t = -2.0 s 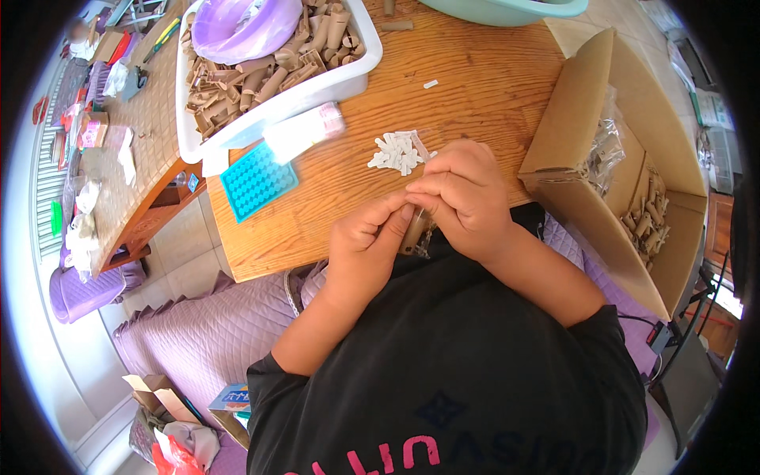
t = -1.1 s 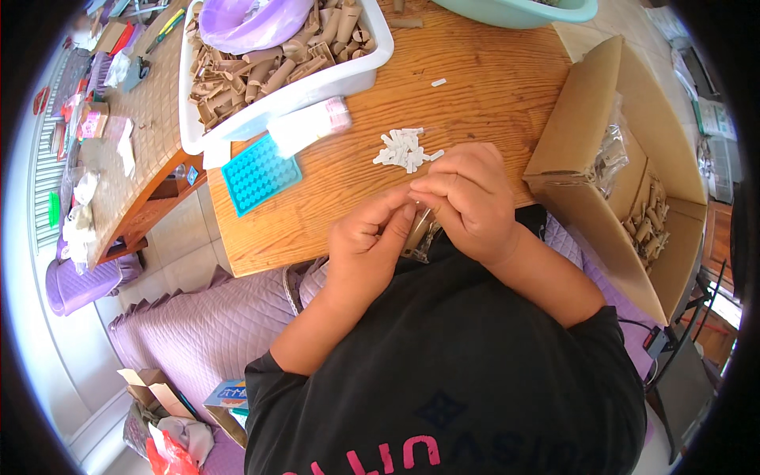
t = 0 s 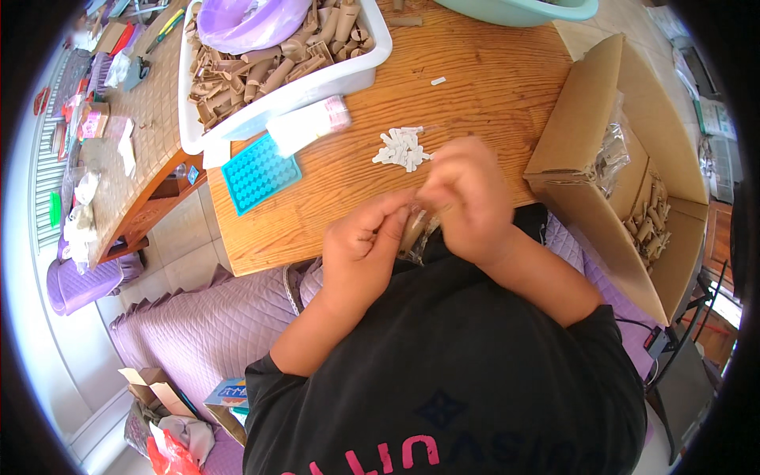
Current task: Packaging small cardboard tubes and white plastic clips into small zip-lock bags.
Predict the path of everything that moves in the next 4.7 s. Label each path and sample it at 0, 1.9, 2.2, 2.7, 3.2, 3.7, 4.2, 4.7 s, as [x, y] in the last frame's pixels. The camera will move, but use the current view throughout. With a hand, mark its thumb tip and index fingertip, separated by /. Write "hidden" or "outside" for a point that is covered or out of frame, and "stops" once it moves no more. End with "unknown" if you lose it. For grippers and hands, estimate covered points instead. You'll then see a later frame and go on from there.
small clear bag with brown tube and clip inside: [416, 233] [449, 225] [487, 174] hidden hidden hidden hidden hidden
small brown cardboard tube: hidden hidden hidden hidden hidden [485, 214] [402, 195] [409, 196]
metal hair clip: hidden hidden hidden hidden hidden hidden [461, 189] [447, 180]
left hand: [399, 210]/[405, 193] [415, 204]/[424, 189] [456, 148]/[464, 144] [585, 152]/[591, 135] [470, 153]/[477, 141] [463, 200]/[472, 183] [379, 191]/[392, 183] [387, 193]/[397, 184]
right hand: [435, 174]/[448, 173] [463, 204]/[463, 207] [521, 242]/[525, 234] [644, 296]/[644, 282] [644, 221]/[648, 207] [501, 236]/[513, 213] [485, 228]/[495, 214] [472, 206]/[477, 171]

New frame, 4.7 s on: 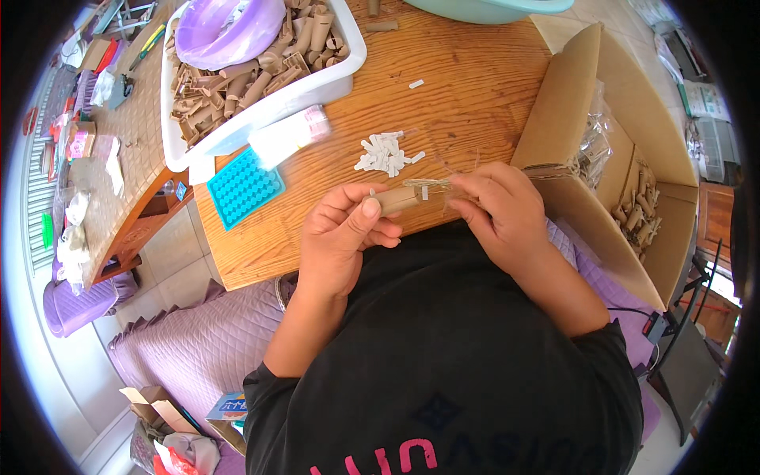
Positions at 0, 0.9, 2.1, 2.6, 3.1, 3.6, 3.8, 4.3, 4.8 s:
small brown cardboard tube: [393, 201] [411, 208] [414, 221] [429, 193] [427, 179] [419, 209] [417, 217] [401, 211] [404, 220]
metal hair clip: [430, 183] [427, 221] [411, 238] [420, 210] [420, 197] [418, 230] [413, 242] [406, 230] [413, 234]
small clear plastic bag: hidden hidden hidden [304, 190] [378, 210] [392, 237] [401, 241] [402, 223] [406, 229]
left hand: [370, 199]/[380, 189] [401, 214]/[399, 199] [256, 150]/[250, 151] [269, 190]/[263, 187] [358, 200]/[348, 208] [396, 226]/[392, 210] [409, 234]/[408, 218] [408, 213]/[406, 194] [408, 211]/[406, 193]
right hand: [457, 207]/[459, 171] [433, 214]/[432, 192] [433, 228]/[427, 208] [442, 212]/[439, 186] [446, 197]/[445, 170] [439, 212]/[427, 193] [431, 219]/[417, 201] [434, 211]/[435, 199] [432, 213]/[434, 197]

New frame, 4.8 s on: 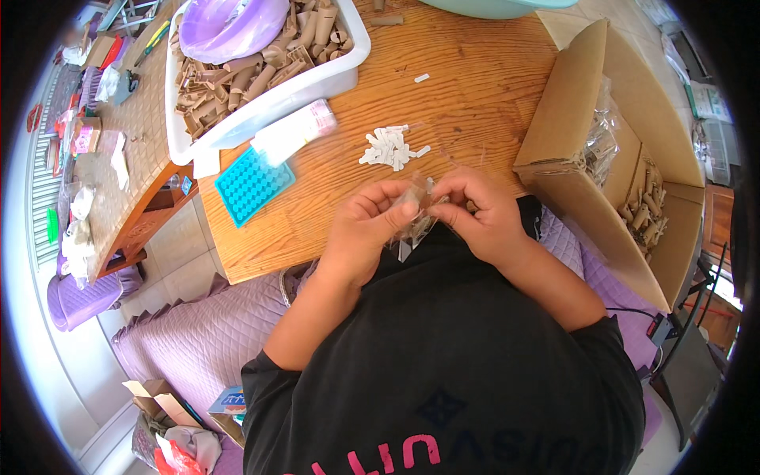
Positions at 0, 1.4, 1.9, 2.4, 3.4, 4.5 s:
small clear plastic bag: [411, 222] [415, 208] [411, 213] [410, 206] [409, 214] [404, 219]
left hand: [413, 204]/[411, 187] [389, 183]/[406, 172] [396, 187]/[408, 168] [390, 183]/[403, 181] [399, 200]/[409, 190] [378, 202]/[380, 193]
right hand: [437, 207]/[440, 191] [476, 223]/[468, 194] [437, 213]/[427, 192] [458, 180]/[460, 184] [465, 155]/[468, 157] [455, 179]/[445, 173]

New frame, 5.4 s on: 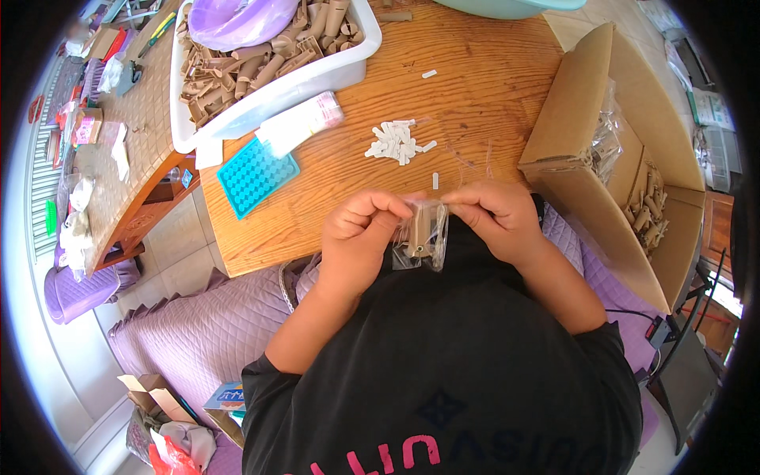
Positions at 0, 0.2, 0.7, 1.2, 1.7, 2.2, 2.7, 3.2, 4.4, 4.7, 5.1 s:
small brown cardboard tube: [419, 232] [417, 228] [423, 232] [520, 230] hidden hidden hidden hidden hidden hidden hidden
small clear plastic bag: [420, 234] [419, 228] [426, 232] [518, 228] hidden hidden hidden hidden hidden hidden hidden
small brown cardboard tube: hidden hidden hidden hidden hidden hidden [628, 201] [444, 185] [425, 199] [440, 189] [456, 166]
metal hair clip: hidden hidden hidden hidden hidden hidden [666, 176] [406, 170] [429, 185] [445, 174] [464, 155]
left hand: [396, 209]/[405, 210] [394, 209]/[403, 213] [405, 213]/[410, 223] [384, 181]/[399, 188] [389, 173]/[402, 181] [393, 171]/[406, 179] [438, 189]/[447, 167] [368, 170]/[398, 164] [417, 182]/[415, 178] [393, 167]/[404, 166] [355, 250]/[361, 245]
right hand: [456, 206]/[450, 202] [474, 178]/[459, 175] [442, 207]/[438, 208] [563, 213]/[560, 207] [667, 180]/[663, 176] [656, 212]/[656, 199] [625, 213]/[629, 184] [442, 208]/[449, 194] [456, 224]/[455, 174] [455, 198]/[451, 165] [473, 177]/[469, 147]

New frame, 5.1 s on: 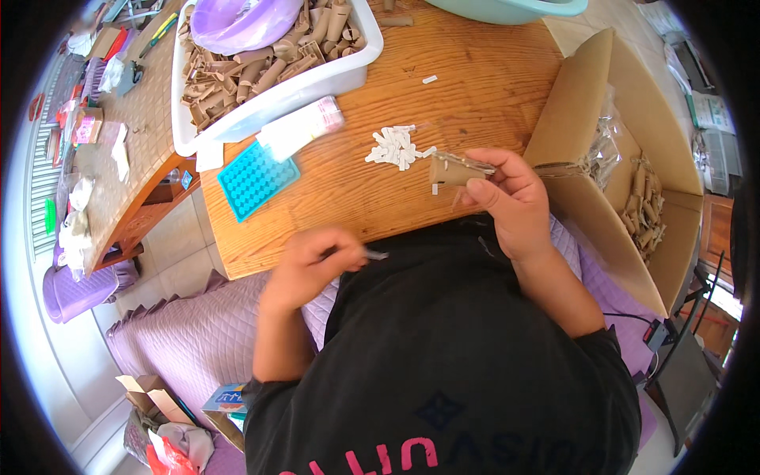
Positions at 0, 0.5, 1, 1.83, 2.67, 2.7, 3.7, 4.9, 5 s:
small brown cardboard tube: [455, 172] [458, 180] [450, 188] [439, 197] [421, 225] [421, 225] [413, 232] stops
metal hair clip: [463, 162] [461, 168] [455, 172] [446, 183] [427, 212] [427, 213] [402, 235] stops
small clear plastic bag: hidden hidden [272, 149] [353, 214] [400, 219] [400, 220] [408, 231] stops
left hand: [354, 256]/[360, 250] [243, 185]/[238, 181] [247, 149]/[241, 147] [345, 209]/[340, 210] [412, 239]/[413, 217] [413, 239]/[415, 217] [404, 204]/[418, 196] [389, 206]/[401, 195] [390, 207]/[401, 197]
right hand: [472, 184]/[468, 154] [470, 187]/[469, 158] [465, 195]/[460, 165] [455, 205]/[453, 176] [439, 223]/[436, 207] [440, 224]/[437, 210] [436, 219]/[428, 198] [428, 203]/[424, 197] [431, 202]/[428, 198]

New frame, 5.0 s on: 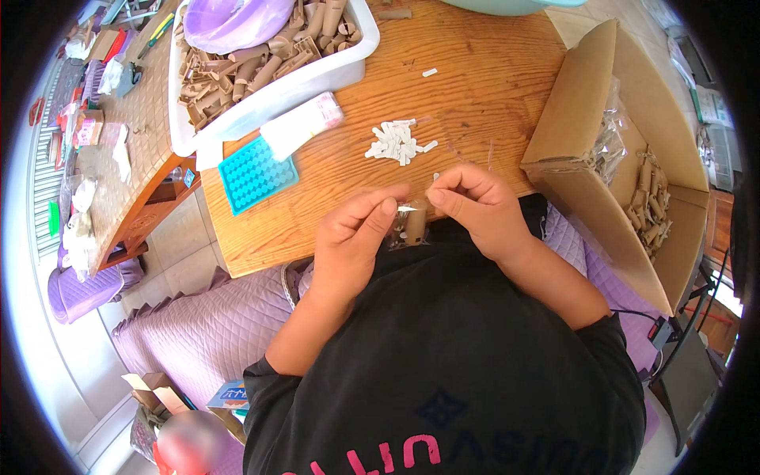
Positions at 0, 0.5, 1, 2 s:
small brown cardboard tube: [416, 224] [424, 241] [431, 235] [634, 127]
metal hair clip: [399, 228] [409, 244] [418, 236] hidden
small clear plastic bag: [408, 224] [417, 234] [420, 229] [638, 127]
left hand: [391, 203]/[402, 192] [386, 214]/[396, 210] [400, 212]/[410, 208] [415, 189]/[414, 188]
right hand: [433, 197]/[430, 193] [447, 193]/[443, 192] [439, 212]/[431, 206] [642, 173]/[649, 168]

